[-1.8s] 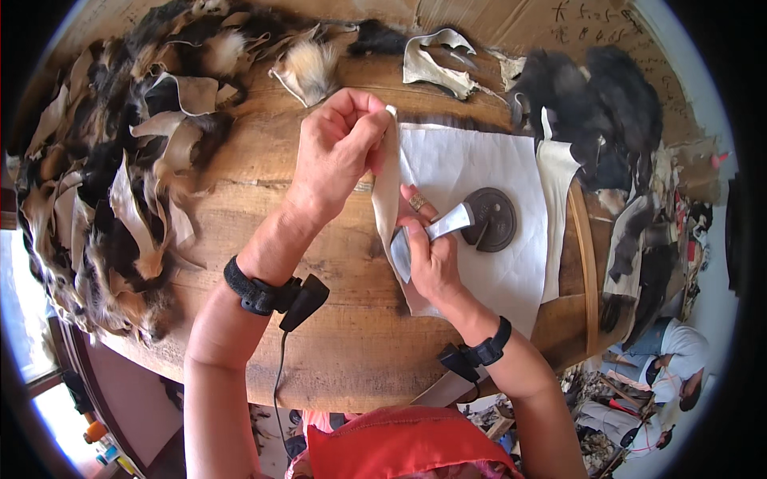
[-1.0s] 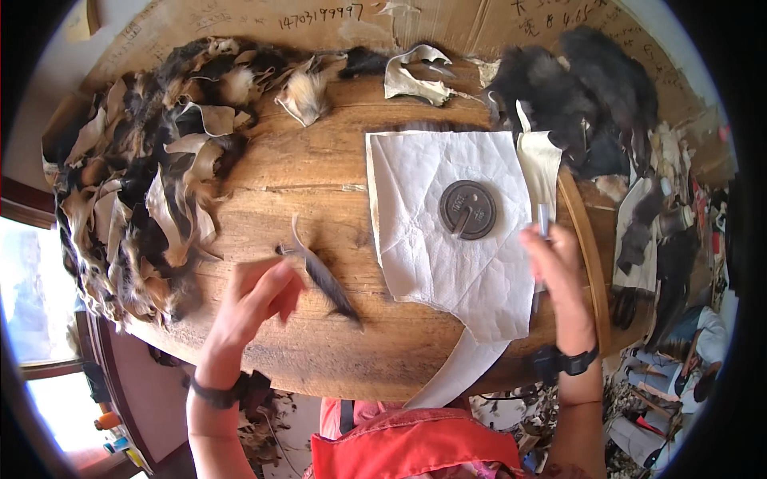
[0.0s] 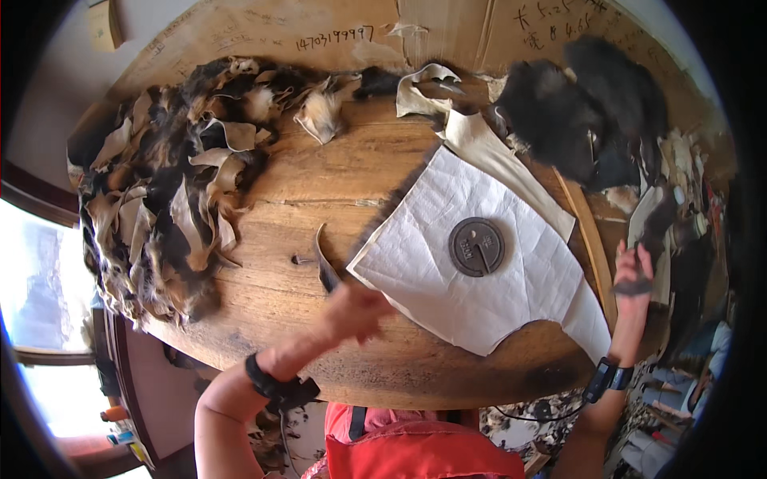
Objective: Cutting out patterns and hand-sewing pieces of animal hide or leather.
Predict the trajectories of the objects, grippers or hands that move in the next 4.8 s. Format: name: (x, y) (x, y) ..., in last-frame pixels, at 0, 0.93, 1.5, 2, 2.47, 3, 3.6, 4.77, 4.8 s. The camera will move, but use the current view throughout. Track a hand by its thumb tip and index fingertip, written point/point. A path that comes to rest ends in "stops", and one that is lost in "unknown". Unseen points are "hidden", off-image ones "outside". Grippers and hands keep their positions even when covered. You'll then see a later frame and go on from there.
metal fur-cutting knife: (632, 287) (380, 281) (390, 261) (412, 229) (528, 258) (560, 246) (598, 252) (417, 291) (417, 292)
white paper pattern: (461, 257) (427, 255) (427, 255) (427, 255) (444, 258) (481, 260) (465, 269) stops
large fur hide panel: (503, 162) (474, 158) (474, 158) (474, 158) (479, 161) (522, 173) (398, 230) stops
round iron weight: (476, 247) (472, 246) (472, 246) (472, 246) (469, 245) (472, 238) (473, 225) stops
long wooden ruler: (593, 245) (593, 245) (593, 245) (593, 245) (593, 245) (593, 245) (582, 221) (518, 269) (518, 269)
left hand: (388, 312)/(386, 317) (357, 273)/(354, 275) (361, 272)/(356, 273) (354, 270)/(353, 270) (370, 257)/(371, 251) (389, 194)/(380, 200) (381, 297)/(369, 306) (378, 325)/(388, 303) (378, 327)/(389, 307)
right hand: (633, 243)/(623, 244) (375, 263)/(377, 255) (383, 251)/(381, 247) (408, 220)/(404, 215) (511, 240)/(518, 246) (553, 252)/(563, 248) (588, 254)/(600, 248) (406, 288)/(394, 285) (406, 289)/(393, 286)

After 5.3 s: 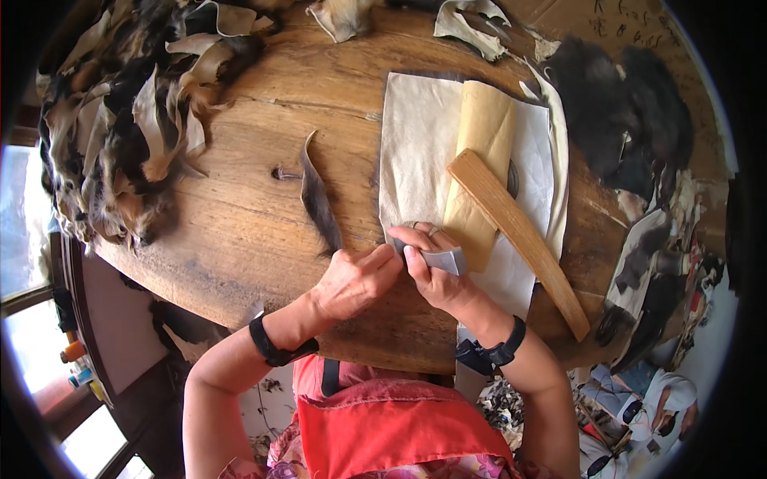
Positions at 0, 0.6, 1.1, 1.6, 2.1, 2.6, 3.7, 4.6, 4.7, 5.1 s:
metal fur-cutting knife: (434, 259) (408, 213) (454, 208) (527, 232) (548, 260) stops
tapered fur strip: (316, 198) (316, 198) (325, 202) (344, 230) (349, 290) (391, 251) (407, 245) (399, 257) (397, 253) (393, 249)
needle with white thread: hidden hidden hidden hidden hidden hidden hidden hidden (483, 287) (411, 249)
left hand: (388, 275)/(389, 269) (376, 254)/(379, 256) (338, 259)/(333, 252) (294, 209)/(294, 212) (330, 278)/(342, 269) (372, 214)/(359, 204) (395, 241)/(405, 239) (378, 233)/(390, 233) stops
right hand: (407, 247)/(397, 232) (386, 215)/(380, 203) (430, 226)/(438, 235) (519, 248)/(531, 225) (349, 303)/(364, 284) (403, 284)/(414, 298) (390, 268)/(400, 257) (582, 349)/(582, 343) (499, 300)/(503, 291) (421, 248)/(421, 237)

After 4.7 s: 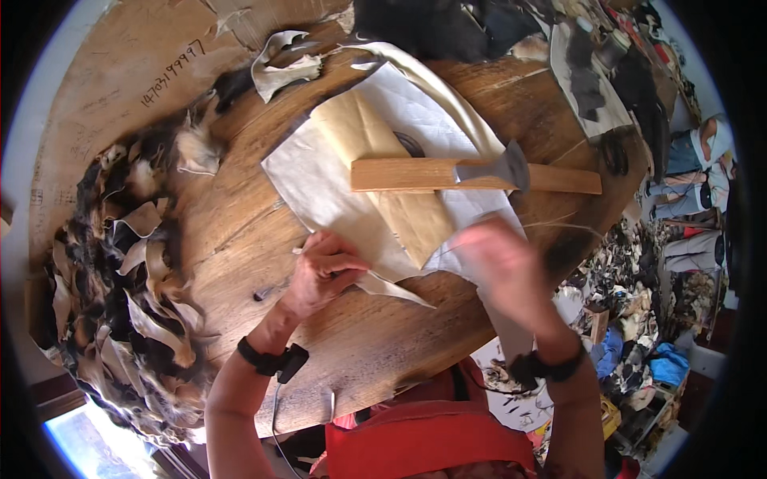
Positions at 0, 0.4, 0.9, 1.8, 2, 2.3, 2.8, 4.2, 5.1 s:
needle with white thread: (461, 245) (390, 265) (377, 269) (445, 302) (489, 311) (488, 313) (392, 263) (444, 324) (378, 335)
left hand: (359, 273)/(365, 267) (361, 272)/(365, 265) (359, 266)/(366, 263) (359, 269)/(364, 268) (362, 269)/(365, 268) (359, 270)/(364, 268) (360, 270)/(367, 267) (361, 268)/(369, 266) (360, 271)/(371, 251)
right hand: (484, 242)/(479, 233) (396, 258)/(388, 250) (383, 264)/(387, 243) (529, 324)/(530, 319) (686, 386)/(691, 376) unknown

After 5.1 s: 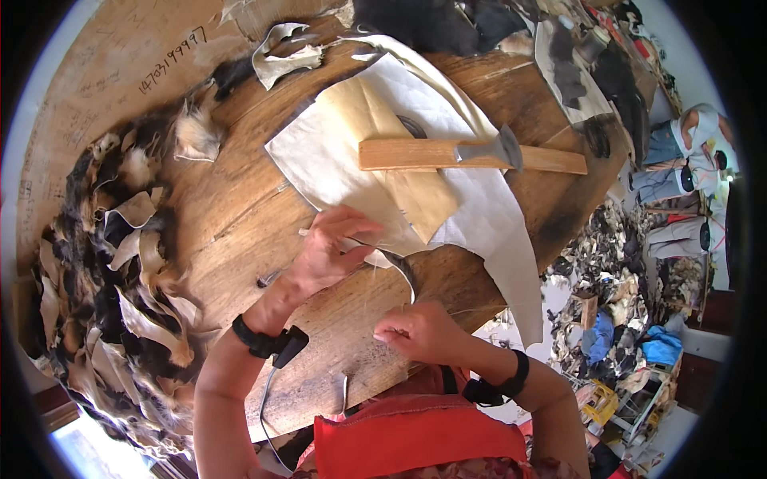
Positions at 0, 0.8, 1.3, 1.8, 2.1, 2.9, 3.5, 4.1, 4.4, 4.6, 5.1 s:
needle with white thread: (389, 314) (398, 320) (385, 314) (473, 283) (398, 309) (380, 332) (385, 266) (382, 260) (386, 306) (419, 288) (455, 279)
left hand: (368, 251)/(378, 230) (356, 186)/(352, 186) (364, 250)/(366, 246) (397, 302)/(406, 294) (385, 308)/(391, 310) (371, 244)/(368, 240) (371, 246)/(366, 241) (369, 250)/(364, 243) (367, 250)/(371, 248) (368, 262)/(378, 265) (364, 263)/(375, 253)
right hand: (384, 341)/(383, 339) (415, 354)/(416, 350) (401, 355)/(401, 350) (535, 283)/(539, 266) (406, 313)/(405, 300) (399, 368)/(401, 367) (382, 273)/(384, 269) (383, 276)/(382, 274) (409, 339)/(414, 340) (433, 285)/(435, 282) (387, 277)/(397, 257)

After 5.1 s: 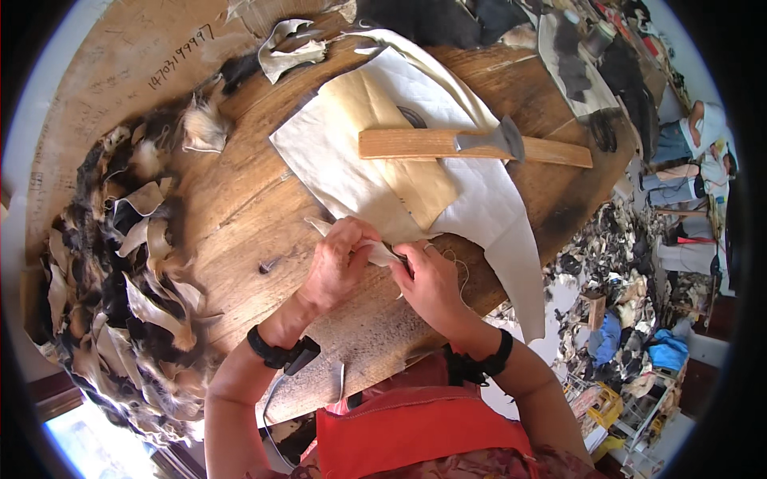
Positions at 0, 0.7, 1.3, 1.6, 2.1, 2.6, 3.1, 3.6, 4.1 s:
metal fur-cutting knife: (496, 140) (496, 140) (496, 140) (494, 139) (478, 115) (502, 125) (391, 195) (387, 224) (384, 225)
white paper pattern: (458, 183) (458, 183) (458, 183) (458, 183) (416, 175) (407, 181) (407, 174) stops
long wooden ruler: (477, 144) (477, 144) (477, 144) (473, 149) (484, 116) (479, 116) (471, 122) stops
tapered fur strip: (378, 253) (391, 257) (391, 264) (401, 259) (401, 259) (383, 257) (381, 254) (361, 244) (371, 253)
needle with white thread: (455, 269) (468, 289) (478, 304) stops
left hand: (365, 251)/(374, 241) (373, 254)/(372, 243) (387, 257)/(346, 216) (401, 245)/(390, 209) (423, 238)/(400, 217) (378, 264)/(381, 248) (370, 281)/(375, 256) (339, 239)/(326, 228) (361, 248)/(361, 242)
right hand: (387, 266)/(397, 246) (661, 293)/(668, 283) (626, 188)/(625, 181) (523, 159)/(517, 134) (472, 126)/(471, 99) (483, 121)/(493, 110) (380, 183)/(365, 198) (368, 227)/(359, 233) (363, 224)/(353, 224)

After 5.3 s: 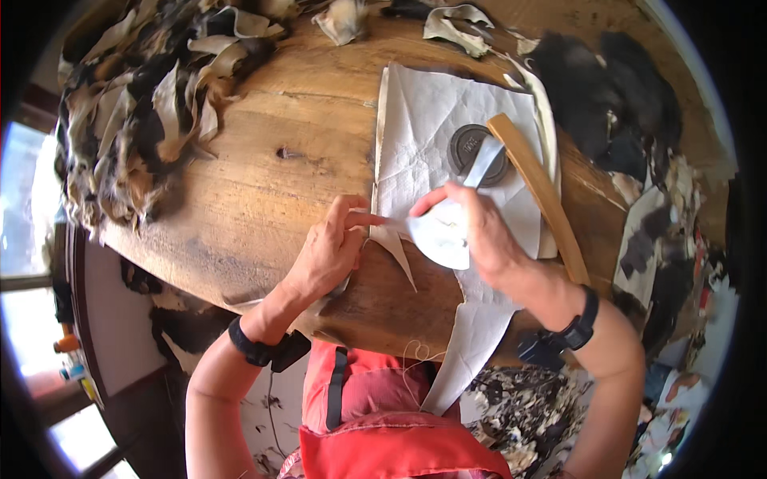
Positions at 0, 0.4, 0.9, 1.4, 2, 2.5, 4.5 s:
metal fur-cutting knife: (455, 216) (399, 204) (398, 211) (363, 202) (536, 188) (539, 230) hidden
white paper pattern: (455, 186) (455, 186) (455, 186) (455, 186) (455, 186) (458, 185) (404, 148)
large fur hide panel: (548, 162) (548, 162) (548, 162) (548, 162) (548, 162) (561, 144) (505, 133)
round iron weight: (477, 156) (477, 156) (477, 156) (477, 156) (477, 156) (477, 156) (380, 65)
long wooden ruler: (548, 198) (548, 198) (548, 198) (548, 198) (567, 220) (547, 211) (593, 235)
tapered fur strip: (389, 243) (384, 240) (381, 244) (351, 252) (334, 317) stops
left hand: (359, 233)/(367, 203) (397, 282)/(404, 250) (381, 257)/(380, 247) (329, 252)/(341, 252) (332, 171)/(319, 161) (401, 105)/(392, 102) (383, 99)/(388, 63)
right hand: (447, 184)/(415, 212) (391, 214)/(378, 215) (388, 232)/(380, 229) (363, 225)/(359, 225) (533, 199)/(547, 186) (535, 230)/(550, 203) (436, 211)/(444, 181)

